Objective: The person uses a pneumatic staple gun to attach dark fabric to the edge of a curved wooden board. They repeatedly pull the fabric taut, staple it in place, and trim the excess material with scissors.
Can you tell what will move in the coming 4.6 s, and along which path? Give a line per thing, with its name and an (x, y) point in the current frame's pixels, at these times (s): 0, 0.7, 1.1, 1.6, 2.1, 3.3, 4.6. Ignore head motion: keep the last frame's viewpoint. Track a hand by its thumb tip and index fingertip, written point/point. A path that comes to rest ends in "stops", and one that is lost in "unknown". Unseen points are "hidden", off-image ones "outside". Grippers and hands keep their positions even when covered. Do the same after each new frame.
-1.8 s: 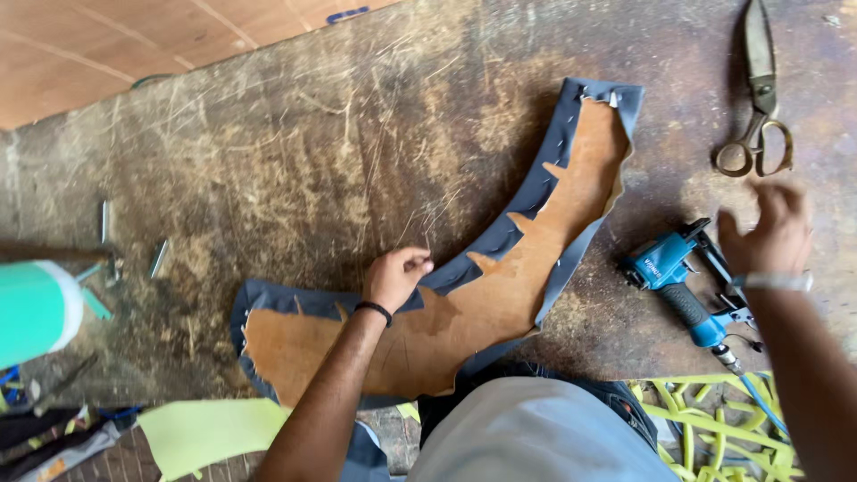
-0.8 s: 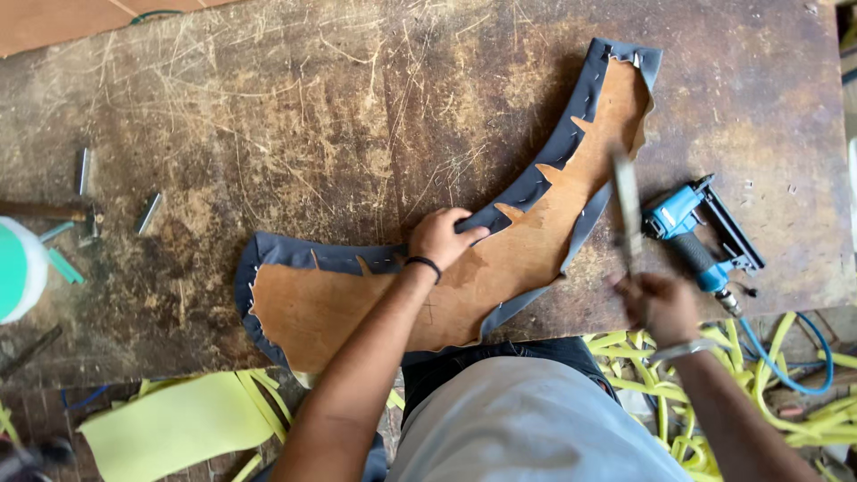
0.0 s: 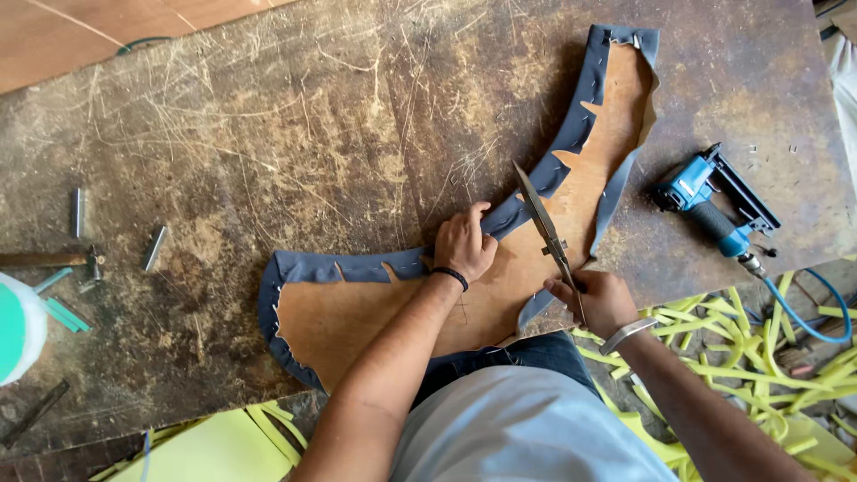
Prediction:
curved wooden board with dark fabric edging: (509, 268) (507, 261) (511, 259) (493, 265) (501, 268) (563, 219) (455, 168)
large metal scissors: (552, 241) (539, 229) (541, 224) (435, 118) (406, 60) stops
left hand: (482, 232)/(481, 201) (482, 227)/(481, 197) (484, 225)/(485, 198) (417, 262)/(412, 233) (417, 248)/(410, 251) (350, 215)/(308, 192) (399, 188)/(422, 131)
right hand: (546, 280)/(557, 290) (547, 275)/(567, 285) (545, 273)/(563, 284) (438, 164)/(448, 163) (515, 217)/(507, 197) (608, 169)/(653, 156) (556, 116)/(525, 136)

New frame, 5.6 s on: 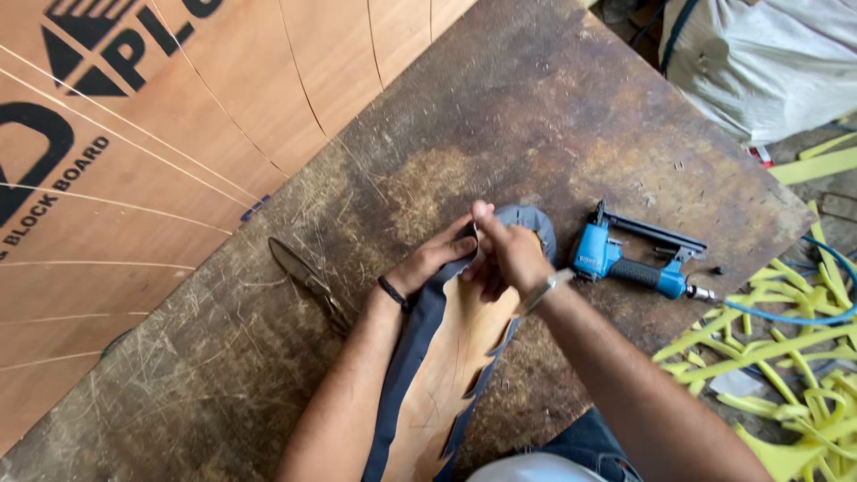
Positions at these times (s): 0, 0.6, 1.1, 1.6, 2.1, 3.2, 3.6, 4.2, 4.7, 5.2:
curved wooden board with dark fabric edging: (435, 388) (441, 389) (419, 393) (426, 377) (420, 353) (420, 330) (420, 332) (420, 334) (426, 351) (410, 369)
blue pneumatic staple gun: (632, 257) (632, 257) (632, 257) (632, 257) (632, 257) (539, 141) (535, 143) (518, 156) (606, 213) (601, 240)
left hand: (479, 237)/(493, 202) (490, 191)/(511, 177) (464, 231)/(468, 231) (475, 177)/(460, 195) (474, 158)/(472, 150) (460, 174)/(453, 136) (458, 178)/(456, 138) (456, 192)/(452, 146) (475, 181)/(473, 144) (417, 154)/(454, 157)
right hand: (484, 207)/(479, 272) (491, 238)/(481, 267) (456, 256)/(453, 274) (487, 199)/(476, 217) (481, 173)/(471, 187) (535, 172)/(531, 165) (540, 182)/(537, 176) (524, 199)/(534, 196) (570, 240)/(593, 198) (427, 209)/(438, 237)

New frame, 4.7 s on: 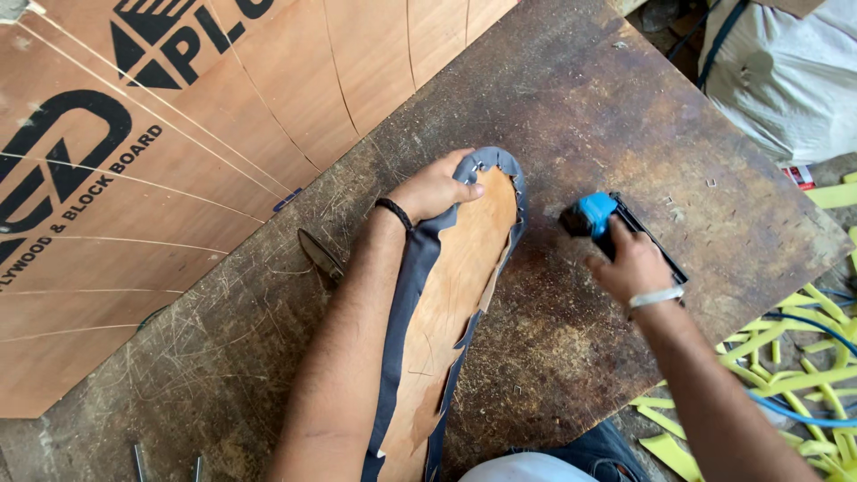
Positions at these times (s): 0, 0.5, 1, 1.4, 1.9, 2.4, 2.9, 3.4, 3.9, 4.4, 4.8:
curved wooden board with dark fabric edging: (426, 359) (409, 377) (404, 377) (410, 371) (412, 362) (414, 374) (410, 382) (412, 428) (401, 424) (397, 434) (392, 430)
blue pneumatic staple gun: (613, 230) (605, 259) (605, 259) (587, 254) (546, 234) (503, 226) (497, 254) (493, 319) (460, 330) (450, 346) (453, 341)
left hand: (482, 192)/(482, 154) (424, 165)/(462, 168) (421, 226)/(429, 204) (437, 236)/(429, 174) (441, 237)/(434, 174) (439, 244)/(433, 171) (439, 271)/(432, 200) (411, 313)/(410, 269) (419, 327)/(407, 286) (416, 327)/(414, 287) (410, 364)/(395, 294)
right hand: (576, 254)/(601, 214) (432, 220)/(442, 247) (426, 231)/(436, 255) (563, 273)/(597, 245) (543, 253)/(549, 228) (511, 253)/(516, 234) (506, 282)/(506, 265) (493, 342)/(499, 321) (469, 353)/(482, 342) (455, 370)/(465, 348) (461, 367)/(472, 347)

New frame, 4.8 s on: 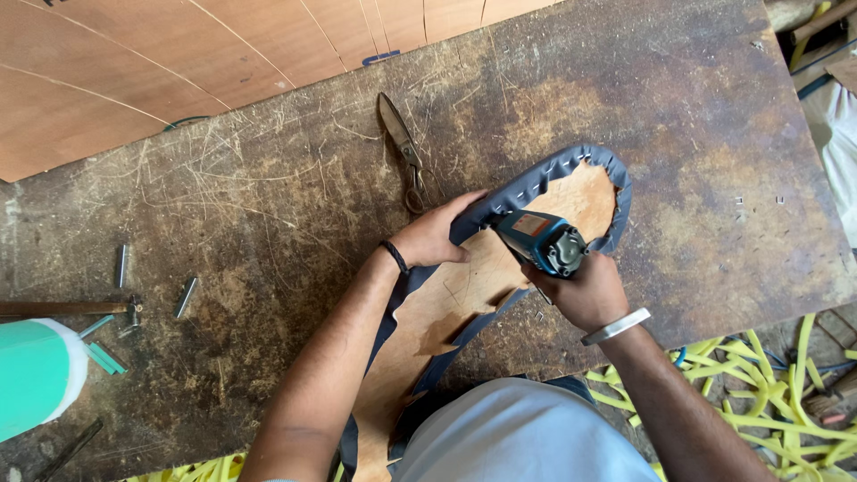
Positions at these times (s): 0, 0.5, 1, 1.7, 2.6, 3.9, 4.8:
curved wooden board with dark fabric edging: (435, 308) (500, 214) (590, 193) (549, 168) (526, 188) (543, 208) (503, 179)
blue pneumatic staple gun: (538, 244) (667, 245) (743, 266) (692, 277) (752, 91) (737, 155) (721, 202)
left hand: (473, 256)/(491, 183) (599, 72)/(603, 51) (704, 64)/(718, 50) (621, 104)/(652, 14) (609, 104)/(653, 10) (596, 146)/(622, 61) (511, 128)/(515, 83)
right hand: (532, 272)/(544, 261) (638, 249)/(668, 223) (760, 93)/(715, 98) (633, 220)/(651, 226) (720, 133)/(727, 119) (712, 197)/(724, 152) (703, 207)/(687, 191)

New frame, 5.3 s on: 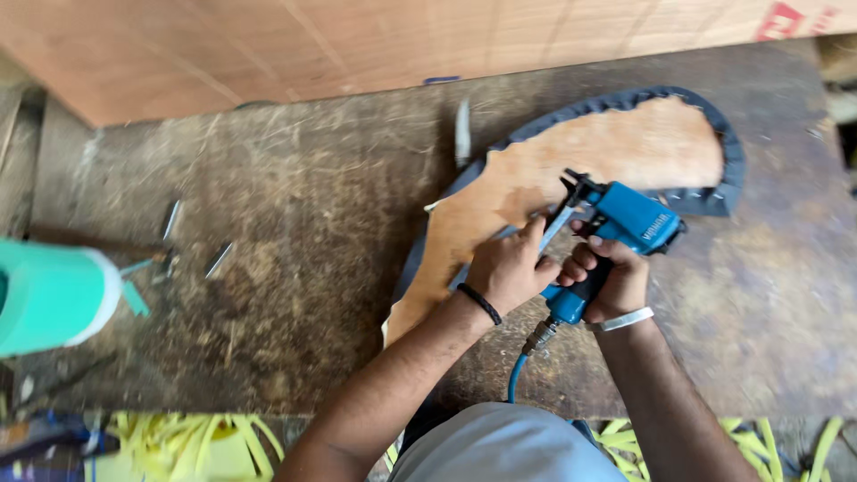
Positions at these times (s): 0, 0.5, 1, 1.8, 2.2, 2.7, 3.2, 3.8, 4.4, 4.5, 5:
curved wooden board with dark fabric edging: (502, 194) (502, 194) (502, 194) (502, 194) (502, 194) (525, 198) (613, 241) (609, 252) (617, 235) (617, 236) (624, 233)
blue pneumatic staple gun: (609, 234) (577, 231) (556, 269) (665, 298) (668, 267) (659, 271) (738, 282) (717, 280) (801, 228) (780, 218) (730, 241)
strip of metal staples: (218, 260) (234, 241) (361, 224) hidden hidden hidden hidden hidden hidden hidden hidden
left hand: (558, 255)/(545, 211) (251, 259)/(225, 237) (429, 260)/(426, 243) (556, 307)/(568, 283) (586, 256)/(601, 290) (493, 186)/(466, 160) (612, 187)/(608, 199) (661, 214)/(701, 152) (663, 204)/(707, 129) (659, 205)/(701, 129) (663, 254)/(698, 132)
right hand: (606, 240)/(585, 229) (593, 248)/(578, 241) (561, 277)/(547, 267) (674, 318)/(648, 290) (663, 284)/(636, 260) (630, 289)/(631, 281) (692, 303)/(712, 284) (694, 311)/(715, 289) (760, 258)/(782, 223) (746, 259)/(762, 232) (708, 275)/(732, 254)

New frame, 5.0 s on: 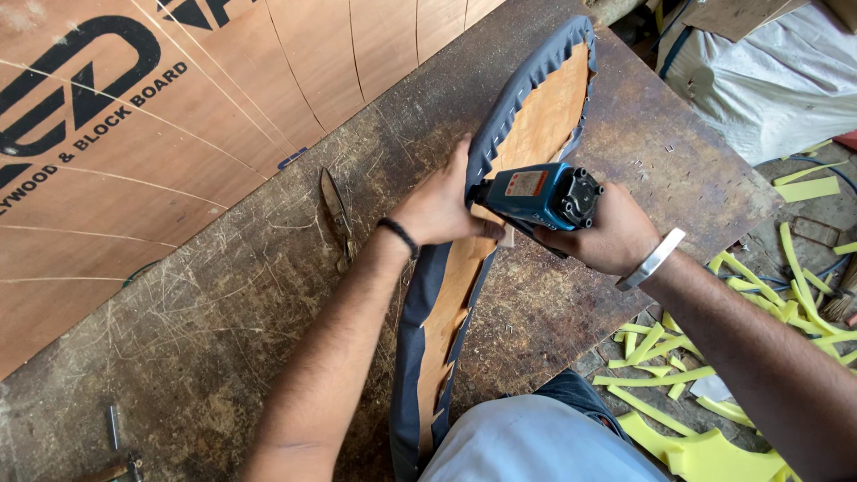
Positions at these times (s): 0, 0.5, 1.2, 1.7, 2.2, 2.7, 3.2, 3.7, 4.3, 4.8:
curved wooden board with dark fabric edging: (475, 228) (473, 243) (479, 251) (467, 252) (457, 245) (453, 231) (458, 230) (468, 233) (464, 251) (459, 246)
blue pneumatic staple gun: (536, 201) (534, 247) (528, 250) (521, 292) (572, 260) (572, 260) (572, 260) (582, 252) (477, 262) (464, 292)
left hand: (503, 236)/(465, 125) (462, 244)/(451, 182) (470, 252)/(454, 179) (390, 275)/(428, 239) (375, 263)/(419, 256) (380, 258)/(413, 236) (416, 270)/(406, 228) (428, 278)/(406, 230) (437, 284)/(410, 231) (440, 286)/(404, 228)
right hand: (543, 233)/(551, 202) (543, 281)/(555, 261) (539, 282)/(549, 257) (538, 318)/(557, 305) (512, 273)/(515, 264) (406, 282)/(425, 304) (417, 297)/(436, 308) (574, 278)/(592, 240) (514, 292)/(526, 274) (497, 317)/(515, 299)

